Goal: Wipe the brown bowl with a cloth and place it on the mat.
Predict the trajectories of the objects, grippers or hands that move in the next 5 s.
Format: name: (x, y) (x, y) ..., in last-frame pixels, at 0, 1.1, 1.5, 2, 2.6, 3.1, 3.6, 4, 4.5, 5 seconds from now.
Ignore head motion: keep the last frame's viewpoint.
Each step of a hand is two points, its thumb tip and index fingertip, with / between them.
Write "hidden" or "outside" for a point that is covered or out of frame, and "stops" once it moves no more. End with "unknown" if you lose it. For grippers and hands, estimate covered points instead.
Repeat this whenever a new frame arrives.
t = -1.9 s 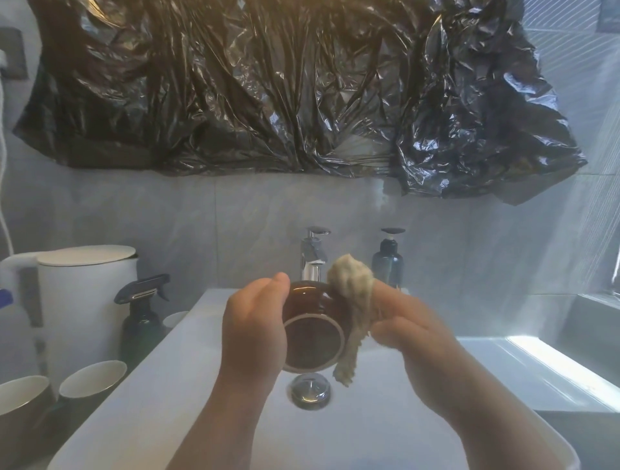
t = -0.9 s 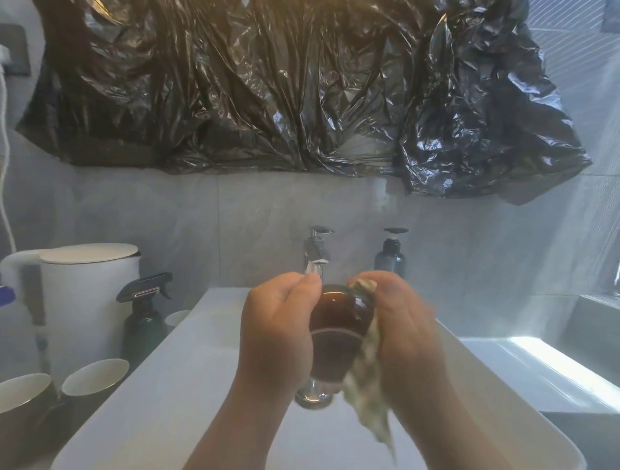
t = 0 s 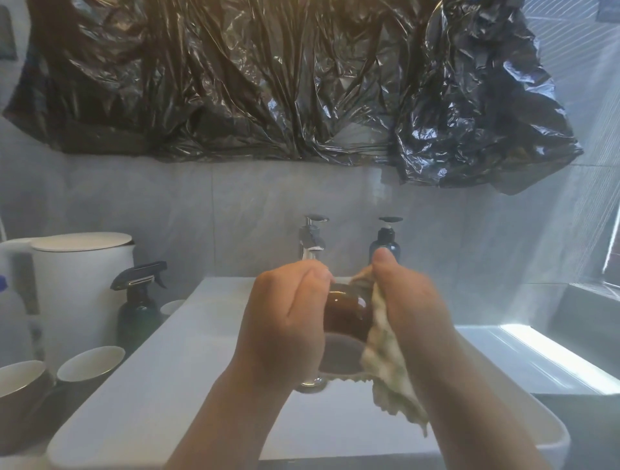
brown ceramic bowl: (341, 328) (339, 316) (334, 301) (335, 308) (335, 325) (342, 314) (334, 301) (338, 312) (345, 340) (357, 336)
beige checkered cloth: (386, 359) (354, 348) (364, 371) (368, 352) (351, 365) (375, 356) (355, 352) (369, 353) (386, 362) (395, 357)
left hand: (318, 263)/(313, 300) (324, 282)/(297, 305) (298, 267)/(311, 282) (312, 276)/(321, 280) (326, 288)/(313, 314) (319, 279)/(323, 293) (305, 251)/(319, 279) (325, 255)/(341, 276) (352, 280)/(379, 288) (349, 276)/(375, 293)
right hand: (378, 247)/(368, 302) (371, 256)/(354, 287) (384, 255)/(358, 294) (374, 257)/(353, 279) (364, 264)/(355, 298) (374, 260)/(363, 278) (379, 262)/(351, 276) (380, 247)/(355, 278) (360, 256)/(354, 294) (375, 257)/(360, 281)

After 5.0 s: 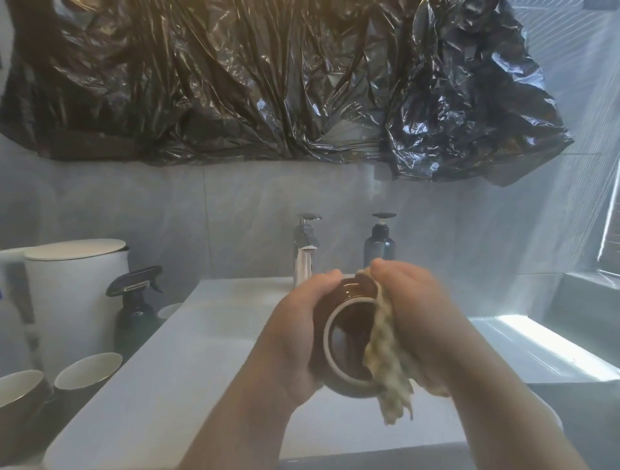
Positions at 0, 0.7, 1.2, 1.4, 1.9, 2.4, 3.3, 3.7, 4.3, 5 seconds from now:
brown ceramic bowl: (349, 334) (325, 301) (347, 289) (328, 282) (255, 289) (284, 295) (305, 288) (272, 278) (294, 287) (263, 288)
beige checkered cloth: (387, 354) (355, 346) (372, 328) (350, 328) (289, 348) (292, 314) (323, 314) (291, 298) (358, 296) (284, 300)
left hand: (339, 275)/(366, 291) (288, 265)/(321, 266) (322, 259)/(353, 248) (289, 254)/(327, 236) (223, 267)/(249, 262) (287, 263)/(306, 257) (315, 260)/(345, 247) (263, 253)/(301, 246) (255, 251)/(301, 239) (247, 251)/(291, 247)
right hand: (366, 254)/(351, 279) (386, 252)/(361, 295) (403, 247)/(367, 253) (376, 251)/(345, 250) (302, 283)/(276, 298) (292, 296)/(294, 234) (312, 293)/(323, 226) (287, 304)/(297, 244) (380, 254)/(372, 238) (272, 310)/(280, 249)

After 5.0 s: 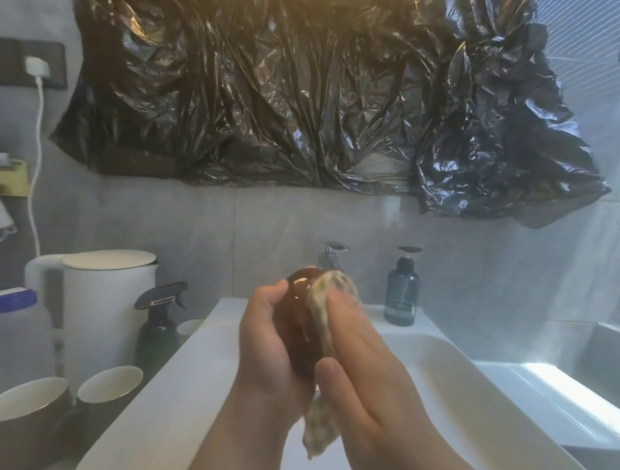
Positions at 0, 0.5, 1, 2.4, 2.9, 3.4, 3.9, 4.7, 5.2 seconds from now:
brown ceramic bowl: (299, 322) (298, 318) (297, 314) (336, 325) (327, 320) (319, 316) (323, 322) (353, 342) (332, 341)
beige checkered cloth: (325, 339) (319, 346) (314, 353) (368, 338) (354, 336) (340, 334) (350, 347) (404, 398) (405, 393)

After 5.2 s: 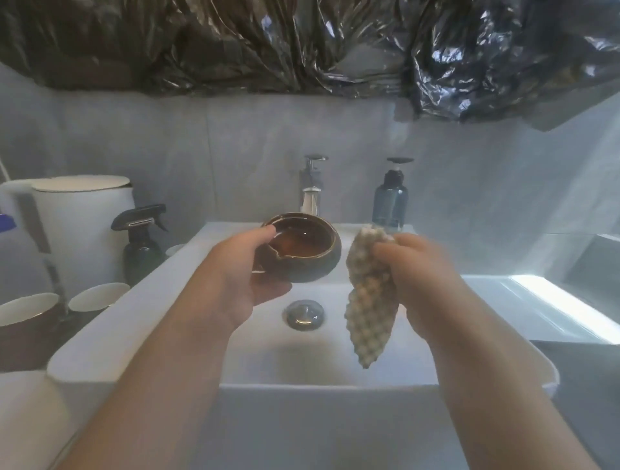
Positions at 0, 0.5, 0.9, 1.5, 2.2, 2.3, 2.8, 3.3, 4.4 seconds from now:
brown ceramic bowl: (299, 248) (271, 252) (200, 236) (179, 212) (192, 211) (199, 220) (329, 236) outside outside
beige checkered cloth: (371, 294) (350, 286) (270, 251) (247, 227) (250, 227) (250, 227) (250, 227) (250, 227) hidden
left hand: (274, 228)/(284, 235) (241, 246)/(258, 242) (168, 234)/(185, 226) (149, 210)/(167, 205) (167, 207)/(182, 203) (174, 208)/(190, 204) (295, 221)/(329, 203) outside outside
right hand: (370, 250)/(358, 249) (352, 262)/(348, 275) (282, 237)/(281, 236) (261, 224)/(272, 217) (242, 214)/(243, 226) (243, 212)/(226, 230) (374, 251)/(357, 275) outside outside

